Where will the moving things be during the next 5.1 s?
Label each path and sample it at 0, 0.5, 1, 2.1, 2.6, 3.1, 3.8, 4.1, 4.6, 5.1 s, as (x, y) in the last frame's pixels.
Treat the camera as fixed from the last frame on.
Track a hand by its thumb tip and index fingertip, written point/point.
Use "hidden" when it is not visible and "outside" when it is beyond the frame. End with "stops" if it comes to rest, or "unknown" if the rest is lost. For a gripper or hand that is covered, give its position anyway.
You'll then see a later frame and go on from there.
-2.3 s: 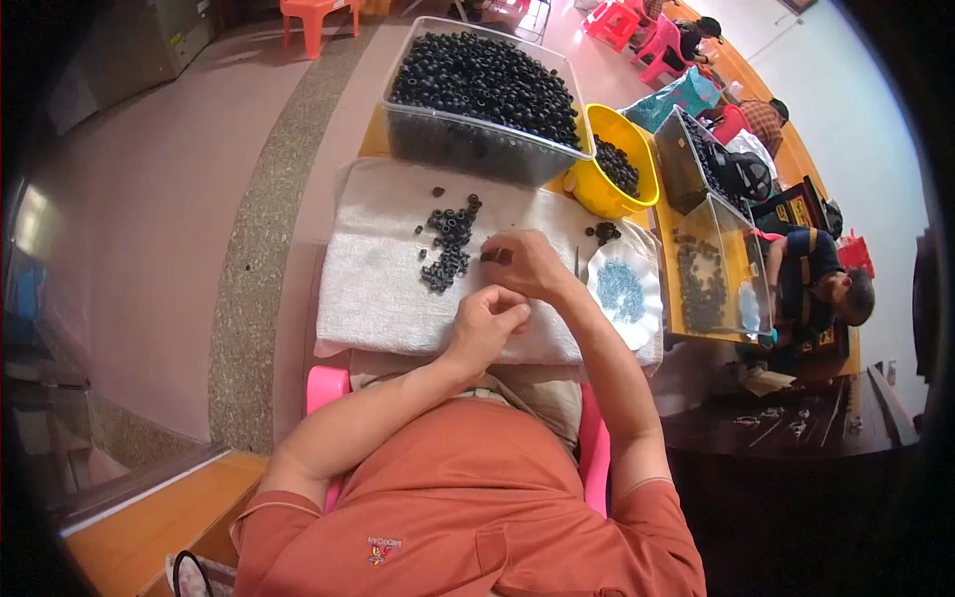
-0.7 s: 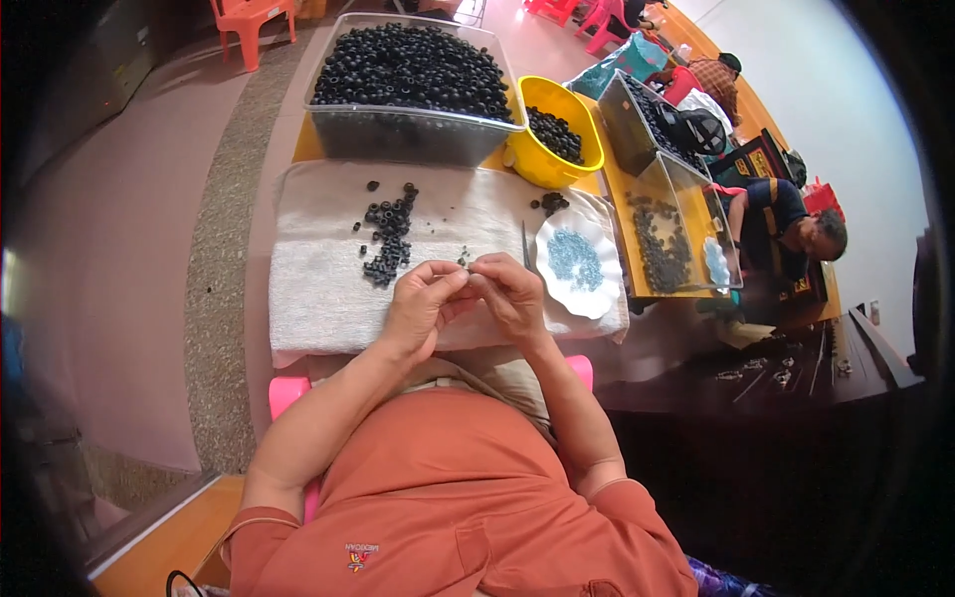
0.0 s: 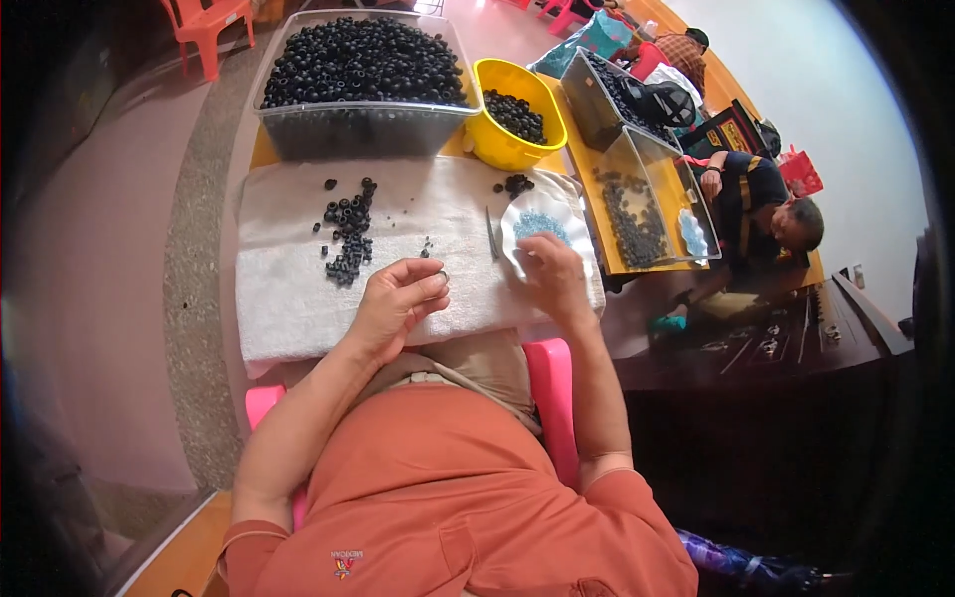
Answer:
tiny translucent blue disc: hidden hidden hidden hidden hidden hidden (479, 270) (458, 276) (457, 273) (451, 278)
right hand: (523, 256)/(521, 248) (546, 265)/(543, 261) (545, 265)/(541, 264) (546, 275)/(546, 276) (546, 276)/(548, 272) (549, 278)/(552, 275) (487, 274)/(494, 270) (466, 281)/(473, 276) (466, 282)/(478, 278) (461, 288)/(465, 281)

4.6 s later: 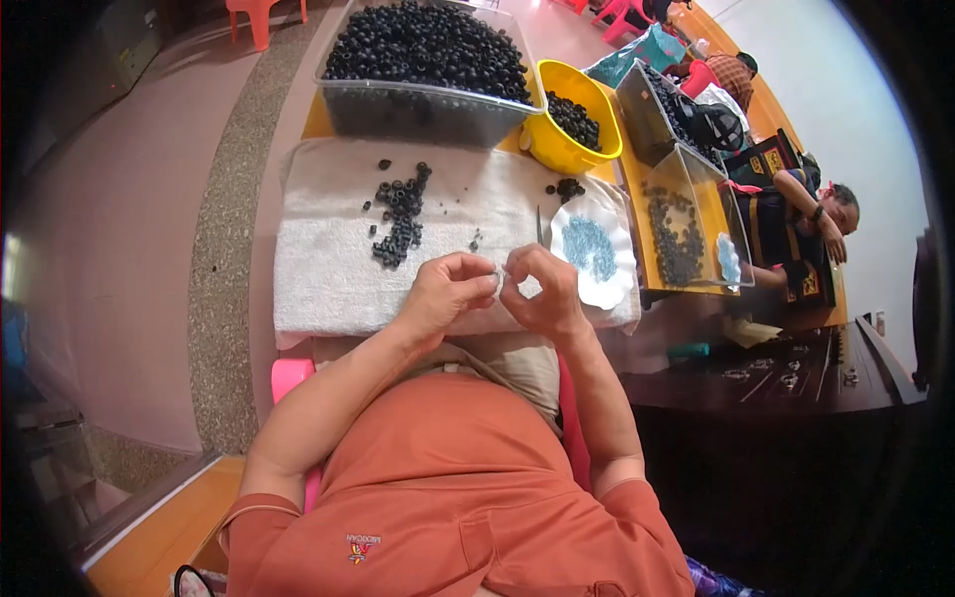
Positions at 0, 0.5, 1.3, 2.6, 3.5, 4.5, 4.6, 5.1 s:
small black plastic cap: (497, 276) (494, 273) hidden hidden hidden (479, 252) stops
left hand: (491, 279)/(492, 270) (490, 278)/(490, 270) (495, 278)/(491, 271) (483, 267)/(477, 262) (476, 260)/(470, 257) stops
right hand: (511, 279)/(524, 277) (504, 285)/(510, 278) (489, 244)/(489, 239) (431, 241)/(430, 230) (472, 246)/(473, 241) (489, 261)/(488, 255) stops

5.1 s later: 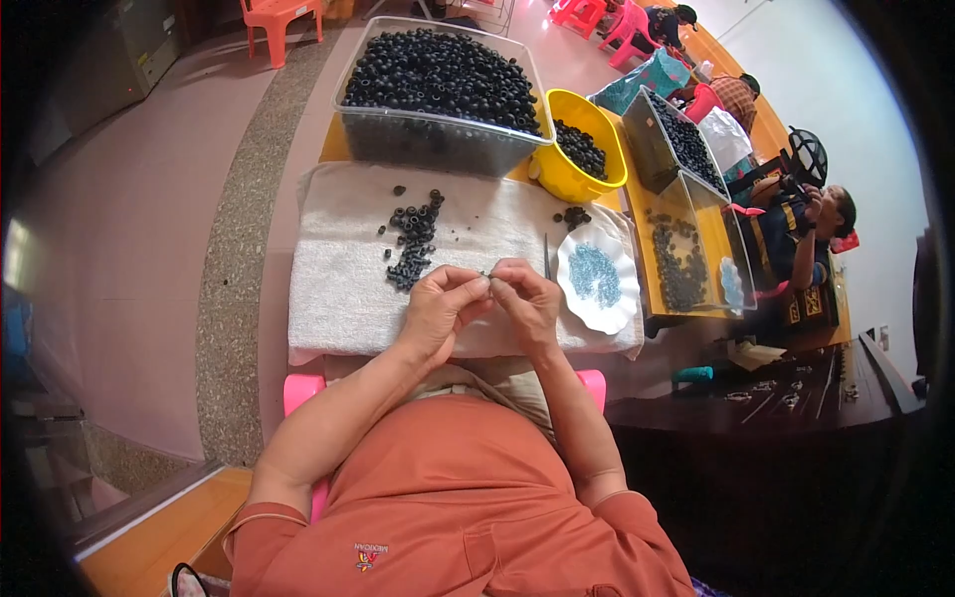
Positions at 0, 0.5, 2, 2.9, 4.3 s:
small black plastic cap: (486, 276) (485, 275) (473, 279) (480, 275) (520, 264)
right hand: (493, 285)/(492, 278) (493, 284)/(493, 276) (471, 293)/(483, 274) (475, 288)/(485, 270) (514, 271)/(526, 250)

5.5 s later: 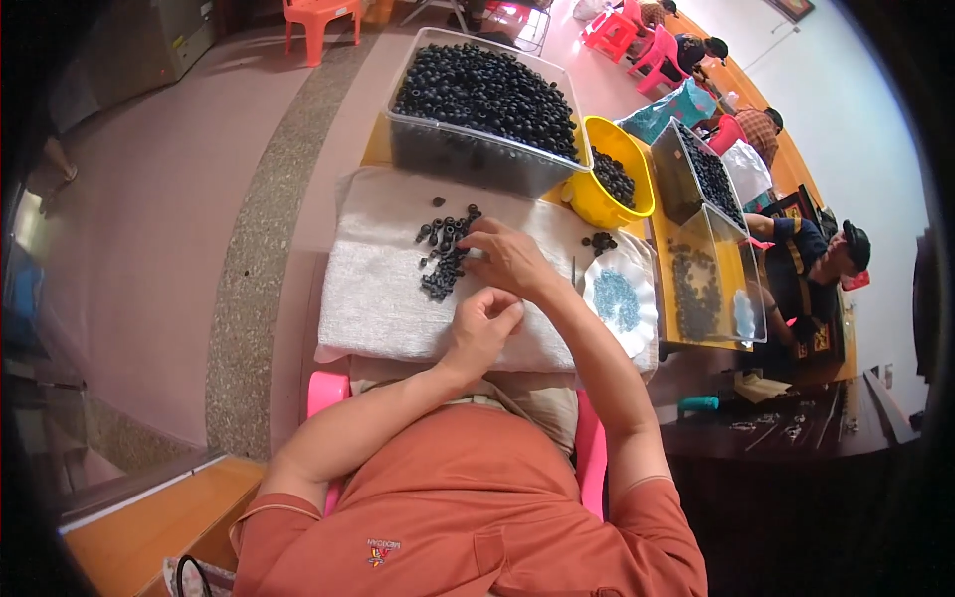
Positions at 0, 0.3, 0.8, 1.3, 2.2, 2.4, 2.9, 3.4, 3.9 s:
small black plastic cap: hidden hidden hidden hidden hidden hidden (469, 256) (506, 276) (512, 283)
left hand: (519, 307)/(520, 307) (520, 307)/(520, 307) (518, 306)/(518, 304) (517, 303)/(518, 301) (516, 303)/(518, 300) (515, 302)/(517, 300) (517, 304)/(517, 302) (497, 284)/(502, 280) (501, 286)/(510, 280)
right hand: (470, 264)/(464, 245) (477, 267)/(475, 259) (475, 245)/(459, 232) (469, 246)/(457, 237) (469, 250)/(461, 238) (469, 253)/(463, 238) (472, 261)/(472, 251) (510, 275)/(504, 267) (512, 293)/(514, 282)

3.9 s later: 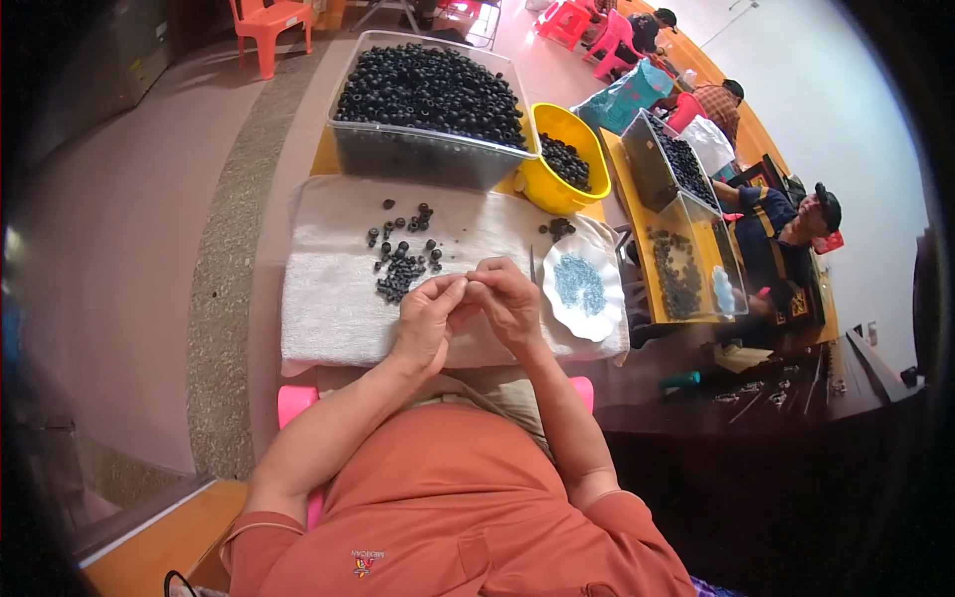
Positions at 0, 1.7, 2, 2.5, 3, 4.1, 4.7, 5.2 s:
small black plastic cap: (469, 279) (479, 300) (479, 300) (479, 300) (480, 300) (488, 301) hidden hidden
tiny translucent blue disc: hidden hidden hidden hidden (577, 308) (489, 298) hidden hidden
right hand: (470, 289)/(471, 278) (574, 308)/(573, 305) (572, 307)/(571, 306) (561, 328)/(566, 324) (579, 314)/(581, 307) (494, 301)/(488, 302) (490, 299)/(483, 294) (477, 308)/(477, 286)

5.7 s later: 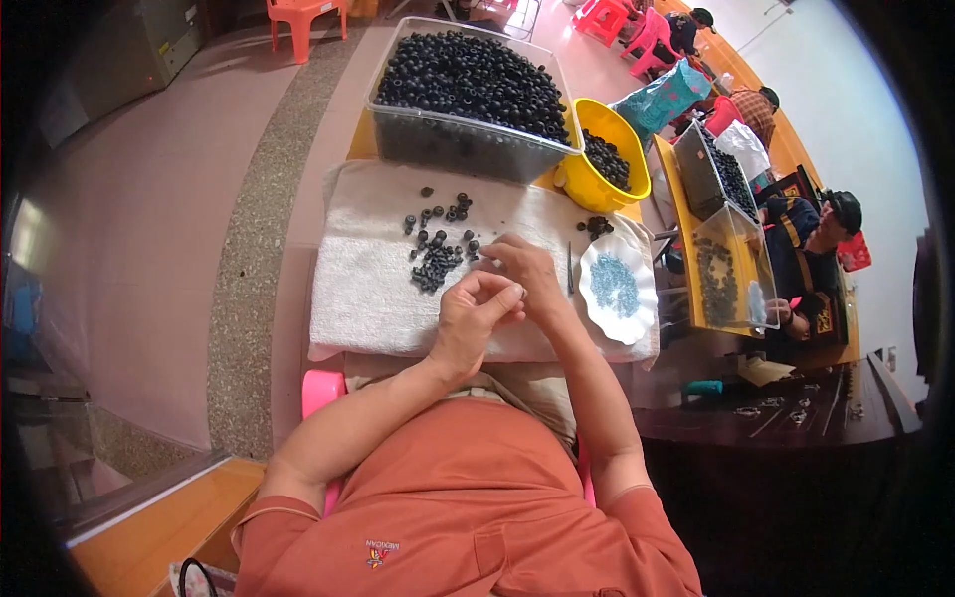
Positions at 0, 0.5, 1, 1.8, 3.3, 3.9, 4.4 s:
right hand: (493, 266)/(489, 252) (491, 263)/(486, 254) (500, 268)/(498, 255) (522, 282)/(519, 271) (516, 305)/(526, 286) (512, 300)/(521, 282) (515, 306)/(522, 278)

